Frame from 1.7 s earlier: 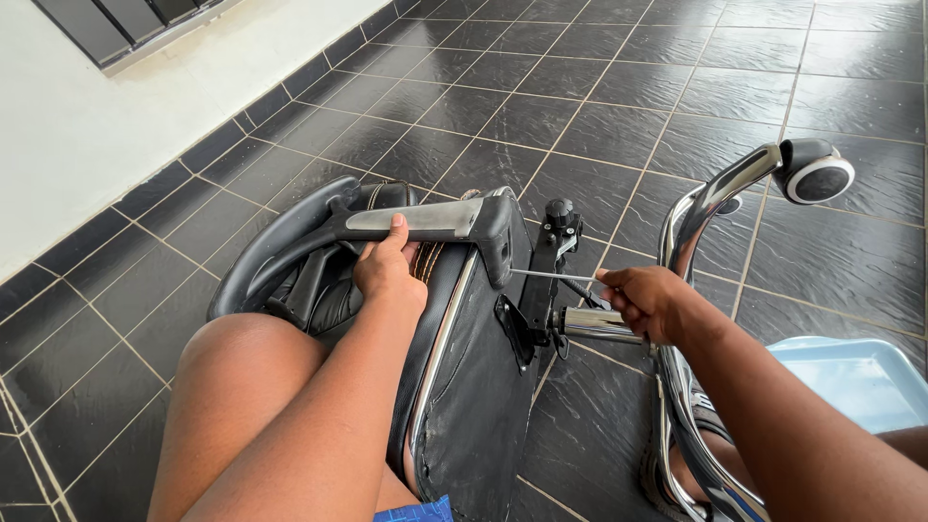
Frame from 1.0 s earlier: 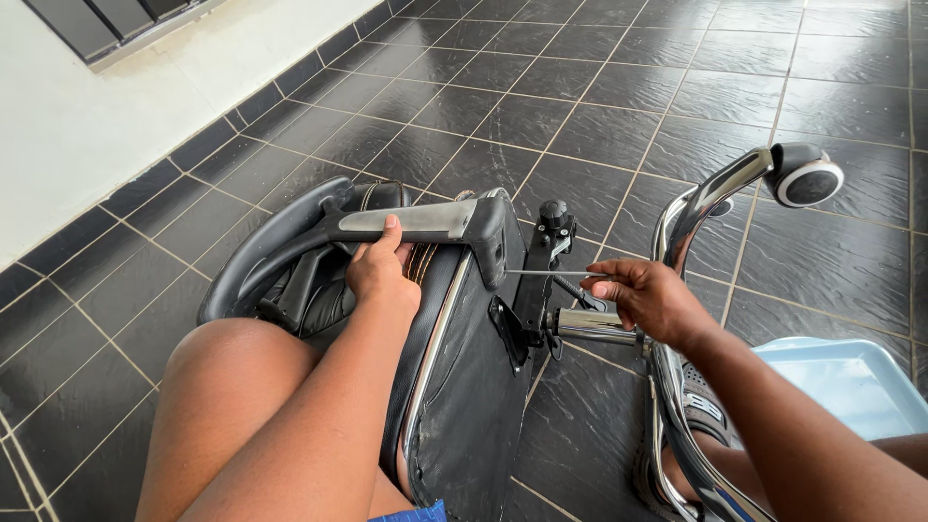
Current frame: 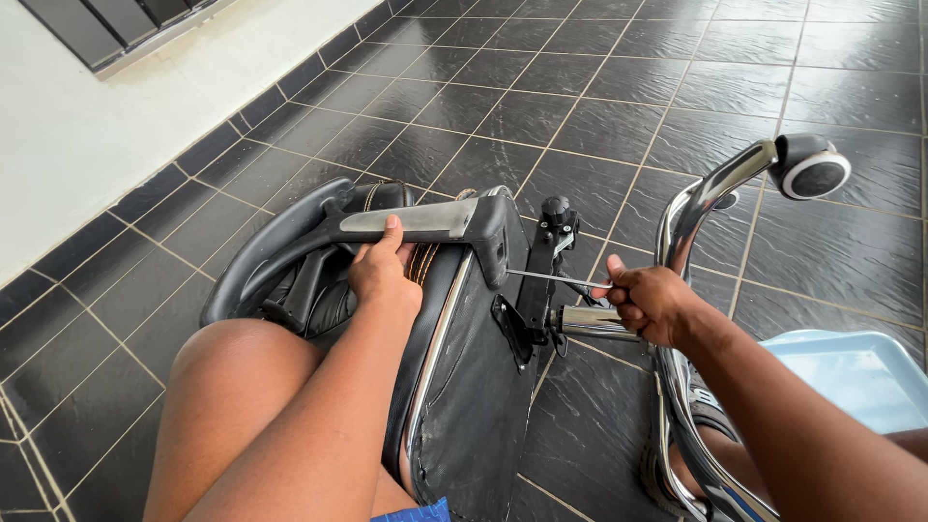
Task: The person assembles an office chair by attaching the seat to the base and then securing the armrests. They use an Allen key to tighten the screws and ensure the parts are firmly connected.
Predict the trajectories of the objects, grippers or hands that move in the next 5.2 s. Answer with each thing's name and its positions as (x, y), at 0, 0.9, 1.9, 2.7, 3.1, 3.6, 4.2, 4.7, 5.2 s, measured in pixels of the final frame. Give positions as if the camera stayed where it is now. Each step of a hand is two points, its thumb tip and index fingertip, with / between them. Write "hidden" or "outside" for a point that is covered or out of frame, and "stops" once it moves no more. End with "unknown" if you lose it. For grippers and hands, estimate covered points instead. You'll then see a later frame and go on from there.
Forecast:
right hand: (612, 254)/(610, 289) (596, 288)/(602, 286) (602, 271)/(620, 301) (591, 305)/(591, 281) (593, 272)/(596, 280) (611, 251)/(599, 292) (614, 255)/(604, 294) (610, 255)/(607, 272) (596, 285)/(601, 278)

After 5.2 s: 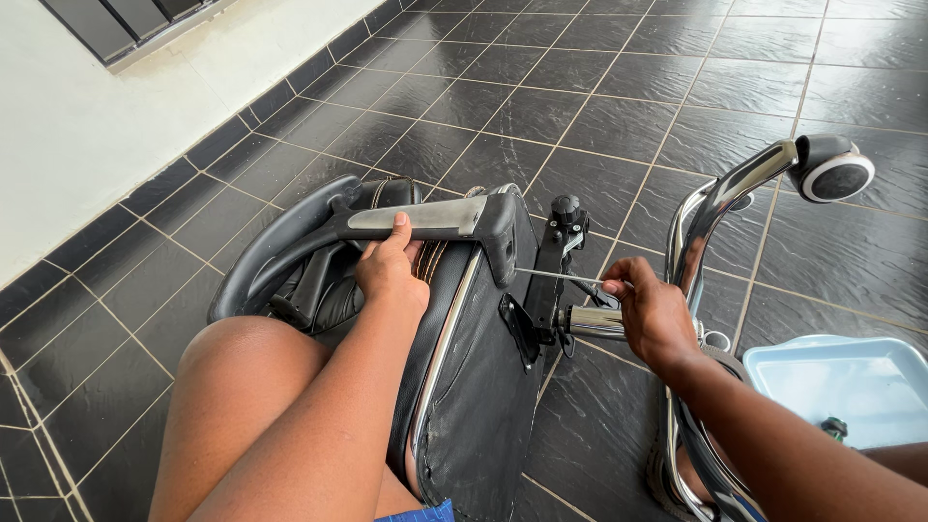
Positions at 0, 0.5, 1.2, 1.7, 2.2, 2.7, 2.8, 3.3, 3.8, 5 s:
left hand: (402, 216)/(401, 218) (402, 216)/(401, 219) (404, 217)/(404, 220) (403, 216)/(402, 219) (406, 217)/(405, 220) (405, 217)/(405, 220) (404, 217)/(405, 221) (405, 216)/(403, 219) (406, 216)/(405, 219) (406, 217)/(393, 239)
right hand: (607, 285)/(612, 278) (626, 294)/(621, 265) (616, 271)/(598, 298) (622, 270)/(612, 304) (617, 267)/(605, 309) (617, 260)/(606, 295) (616, 261)/(605, 302) (606, 271)/(598, 306) (603, 272)/(596, 301) (599, 305)/(614, 283)

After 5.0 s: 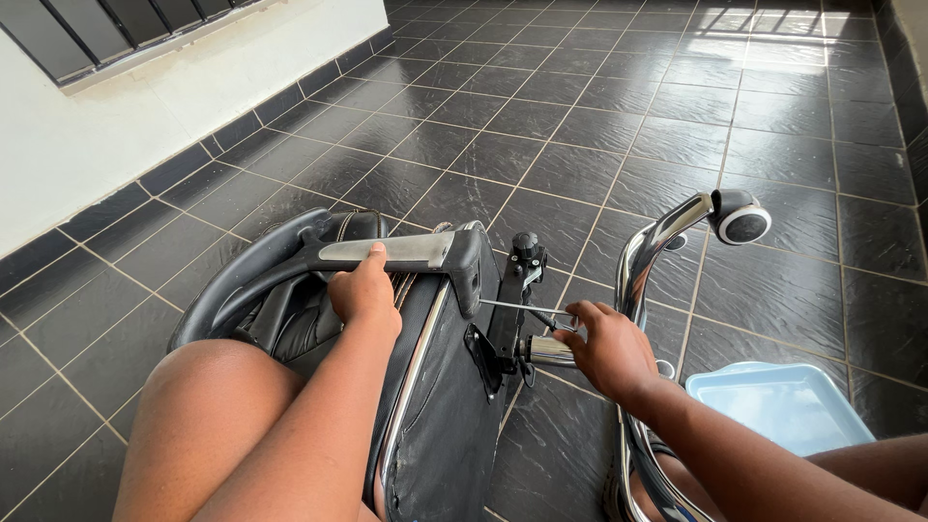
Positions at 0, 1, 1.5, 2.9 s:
silver Allen key: (523, 306) (523, 307) (542, 293) (431, 212)
left hand: (378, 244)/(364, 265) (388, 243)/(371, 255) (390, 246)/(349, 270) (459, 230)/(432, 222)
right hand: (559, 330)/(572, 311) (572, 309)/(564, 323) (586, 288)/(578, 303) (514, 273)/(508, 269)

